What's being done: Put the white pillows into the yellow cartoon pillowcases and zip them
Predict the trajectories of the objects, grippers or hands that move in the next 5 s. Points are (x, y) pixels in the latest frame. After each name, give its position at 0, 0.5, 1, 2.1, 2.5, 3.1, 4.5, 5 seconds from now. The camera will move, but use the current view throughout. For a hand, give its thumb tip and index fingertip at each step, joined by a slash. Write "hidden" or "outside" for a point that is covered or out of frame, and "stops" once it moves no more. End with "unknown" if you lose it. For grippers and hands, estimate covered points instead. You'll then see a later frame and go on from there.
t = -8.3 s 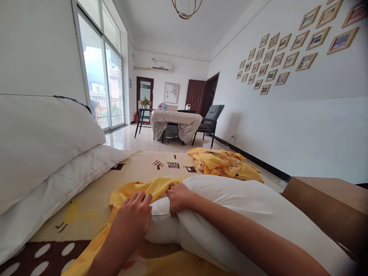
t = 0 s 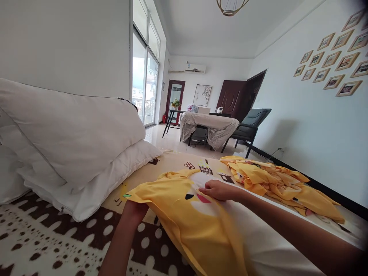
white pillow: (265, 242) (266, 225) (273, 230) (272, 243) (260, 243) outside outside outside
yellow cartoon pillowcase: (187, 219) (185, 216) (186, 220) (187, 219) (185, 223) (204, 197) (205, 199) (215, 204)
left hand: (145, 187)/(148, 179) (138, 190)/(141, 179) (135, 190)/(138, 180) (134, 215)/(132, 214) (152, 201)/(152, 204) (176, 204)/(169, 183) (284, 190)/(284, 196) (310, 227)/(311, 229)
right hand: (198, 187)/(208, 196) (215, 203)/(215, 207) outside/(239, 272) (236, 181)/(240, 182) (231, 186)/(235, 192) (357, 197)/(353, 207) (257, 199)/(245, 195) (259, 161)/(240, 155)

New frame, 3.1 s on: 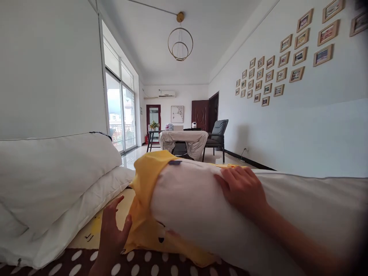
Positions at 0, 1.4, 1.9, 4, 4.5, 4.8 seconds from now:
white pillow: (247, 222) (255, 215) (244, 220) (213, 199) (222, 191) (223, 189)
yellow cartoon pillowcase: (147, 199) (153, 202) (155, 202) (142, 204) (146, 203) (142, 204)
left hand: (134, 213)/(128, 197) (201, 183)/(203, 186) (207, 201)/(209, 202) (83, 188)/(93, 190) unknown
right hand: (217, 177)/(222, 183) (194, 194)/(188, 193) (179, 167)/(175, 165) (160, 163)/(165, 171) (152, 179)/(157, 185) (145, 173)/(152, 184)

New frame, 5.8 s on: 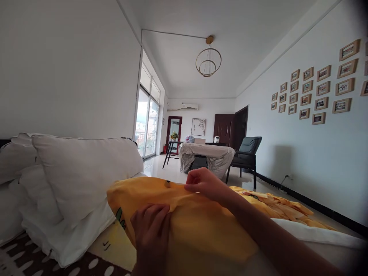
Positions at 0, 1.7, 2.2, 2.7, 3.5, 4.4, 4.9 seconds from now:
white pillow: (285, 242) (296, 261) (288, 269) (293, 261) (290, 261) (273, 268) (274, 262)
yellow cartoon pillowcase: (181, 226) (197, 222) (192, 235) (187, 239) (189, 243) (187, 245) (181, 246)
right hand: (185, 187)/(189, 189) (239, 189)/(239, 196) (232, 199)/(234, 206) (226, 212)/(215, 199) (225, 266)/(204, 255) (205, 195)/(204, 202) (184, 233)/(181, 234)

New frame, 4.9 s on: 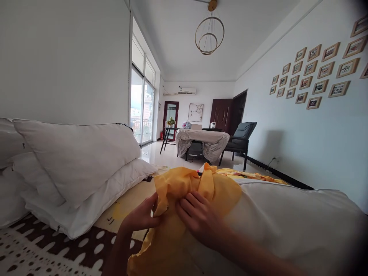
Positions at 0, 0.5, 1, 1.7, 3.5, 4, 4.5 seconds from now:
white pillow: (259, 226) (267, 231) (268, 239) (302, 260) (229, 221) (208, 213) (231, 223)
yellow cartoon pillowcase: (178, 219) (180, 215) (182, 221) (195, 228) (151, 180) (152, 184) (149, 214)
left hand: (159, 221)/(166, 204) (161, 195)/(163, 193) (159, 194)/(160, 194) (180, 192)/(172, 194) (125, 159)/(118, 166) (145, 164)/(141, 163) (190, 227)/(194, 214)
right hand: (181, 208)/(179, 209) (184, 245)/(193, 252) (193, 187)/(196, 194) (222, 181)/(237, 195) (224, 171)/(222, 171) (213, 176)/(213, 178) (244, 254)/(224, 239)

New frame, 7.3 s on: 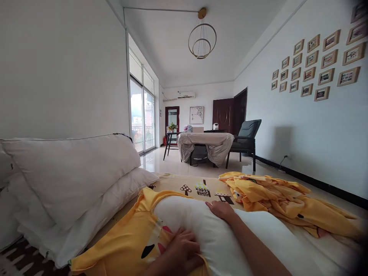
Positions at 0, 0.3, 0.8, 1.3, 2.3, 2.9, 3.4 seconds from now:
white pillow: (221, 242) (229, 251) outside outside outside outside outside
yellow cartoon pillowcase: (129, 238) (119, 240) (120, 209) (138, 216) (145, 229) (143, 237) (153, 226)
left hand: (203, 264)/(197, 263) (182, 234)/(192, 220) (161, 183)/(164, 183) (205, 219)/(208, 217) (203, 258)/(207, 271) outside (95, 213)/(89, 229)

